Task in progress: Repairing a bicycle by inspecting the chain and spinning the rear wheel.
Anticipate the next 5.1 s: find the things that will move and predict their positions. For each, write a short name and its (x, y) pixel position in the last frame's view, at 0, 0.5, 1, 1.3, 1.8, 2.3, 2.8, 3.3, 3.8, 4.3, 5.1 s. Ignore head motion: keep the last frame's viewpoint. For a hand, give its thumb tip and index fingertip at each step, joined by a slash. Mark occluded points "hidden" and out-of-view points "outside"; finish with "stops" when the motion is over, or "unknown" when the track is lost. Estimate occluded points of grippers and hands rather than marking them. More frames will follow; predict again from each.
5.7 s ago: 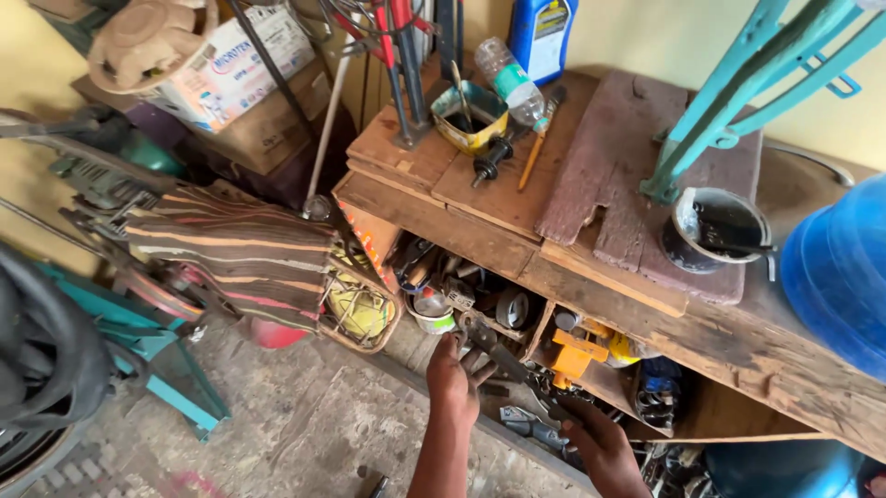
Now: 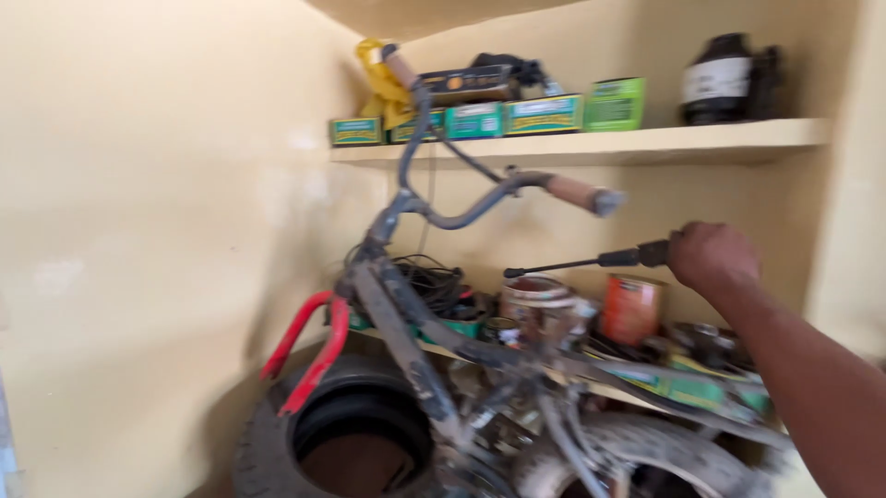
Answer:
black bicycle kickstand: (613, 259) (666, 207) outside outside outside outside (759, 331) (819, 374) outside outside outside
small grey bicycle frame with red fork: (505, 373) (505, 373) (505, 373) (505, 373) (505, 373) (505, 373) (505, 373) (470, 345) (509, 349) (564, 413) (545, 409)
right hand: (675, 233)/(686, 244) (791, 150)/(797, 161) (764, 306)/(757, 301) (790, 290)/(742, 284) outside/(877, 464) outside/(714, 406) (841, 413)/outside outside outside outside outside

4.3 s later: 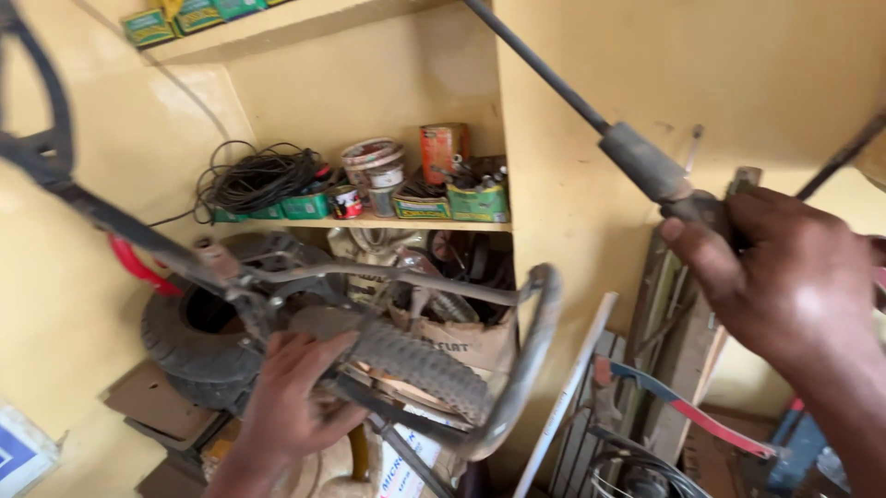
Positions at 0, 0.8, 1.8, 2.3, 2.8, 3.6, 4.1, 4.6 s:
black bicycle kickstand: (637, 158) (650, 148) (590, 178) (538, 208) (486, 238) outside outside outside
small grey bicycle frame with red fork: (256, 297) (287, 290) (399, 326) (382, 338) (367, 365) stops
left hand: (366, 402)/(348, 332) (432, 309)/(411, 259) (535, 395)/(511, 344) (537, 384)/(493, 348) (276, 497)/(234, 489) outside outside outside
right hand: (667, 225)/(734, 258) (684, 235)/(715, 254) (628, 254)/(667, 269) unknown

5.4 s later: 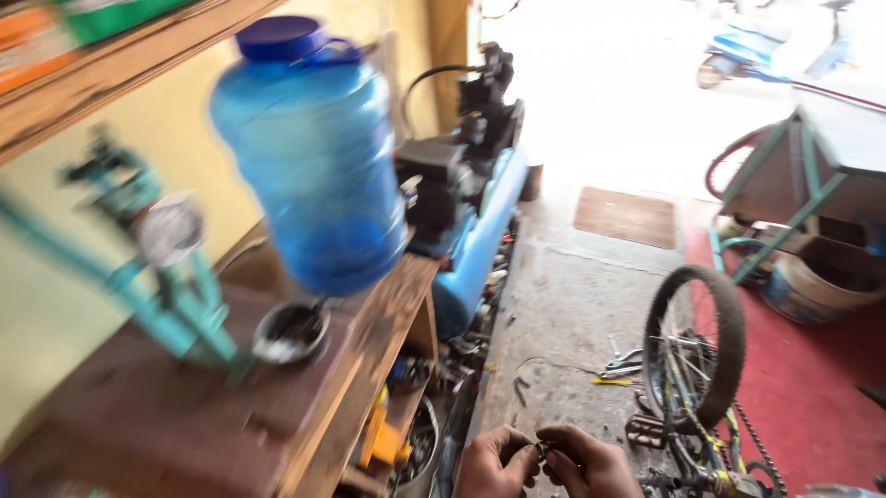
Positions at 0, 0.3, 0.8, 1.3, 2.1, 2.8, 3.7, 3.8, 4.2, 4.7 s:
small metal axle nut: (541, 448) (580, 377) (639, 255) (753, 175) (681, 316) (573, 355) (618, 381) (622, 382) stops
rear wheel of yellow and black bicycle: (692, 353) (692, 353) (692, 353) (692, 353) (692, 353) (671, 322) (654, 329) (656, 327) (662, 330) (665, 329)
left hand: (533, 447)/(533, 451) (575, 370)/(573, 377) (637, 255)/(634, 265) (752, 162)/(749, 167) (681, 278)/(687, 286) (673, 328)/(719, 345) (685, 327)/(708, 340) (686, 325)/(708, 337) (691, 327)/(717, 340) (694, 327)/(716, 339)
right hand: (552, 459)/(543, 432) (584, 393)/(586, 376) (641, 269)/(645, 253) (748, 190)/(754, 177) (672, 309)/(682, 319) (576, 349)/(574, 361) (618, 377)/(624, 385) (622, 378)/(627, 386) (629, 376)/(630, 383) (630, 378)/(630, 386)

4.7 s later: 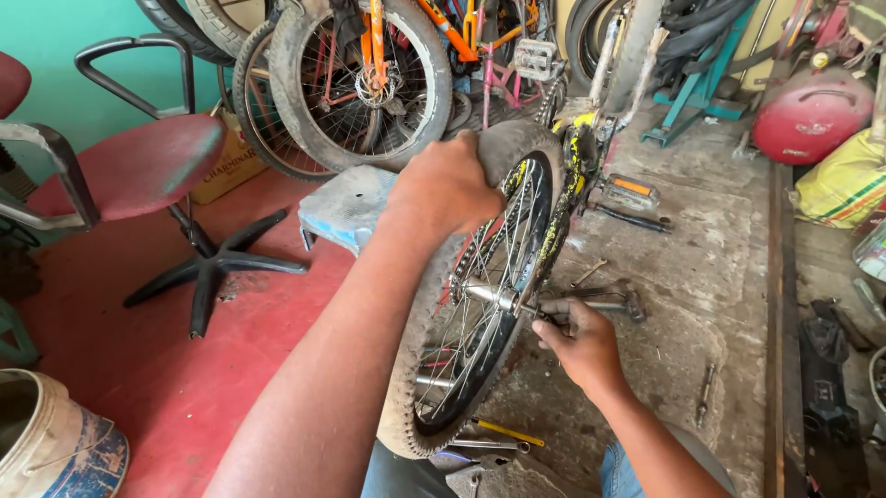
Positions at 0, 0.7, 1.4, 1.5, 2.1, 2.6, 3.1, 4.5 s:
right hand: (537, 322)/(542, 313) (537, 324)/(540, 315) (533, 330)/(538, 316) (537, 325)/(538, 320) (524, 340)/(542, 316) (535, 316)/(542, 312) stops

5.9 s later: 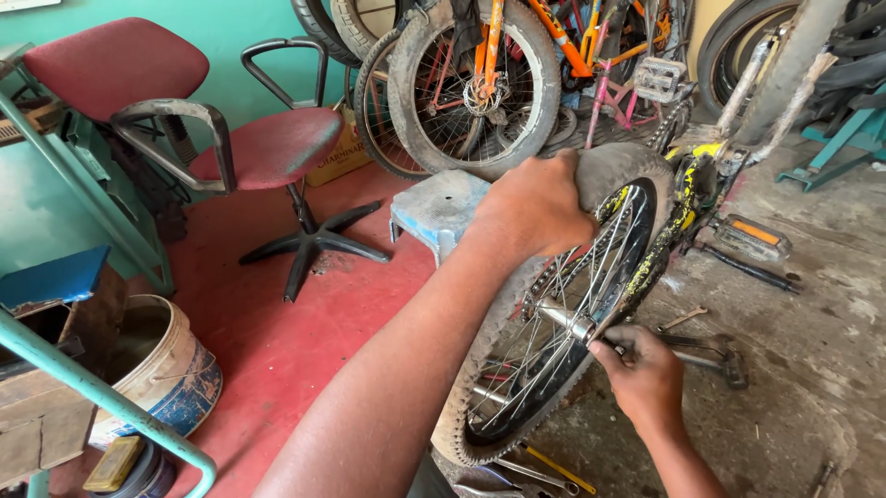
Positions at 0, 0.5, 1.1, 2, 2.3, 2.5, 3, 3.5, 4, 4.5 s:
right hand: (595, 350)/(610, 340) (595, 355)/(609, 344) (608, 344)/(614, 363) (607, 340)/(614, 354) (604, 340)/(611, 355) (599, 339)/(611, 346) (603, 340)/(612, 347) (605, 343)/(615, 350) (601, 344)/(612, 354) (599, 341)/(613, 337)

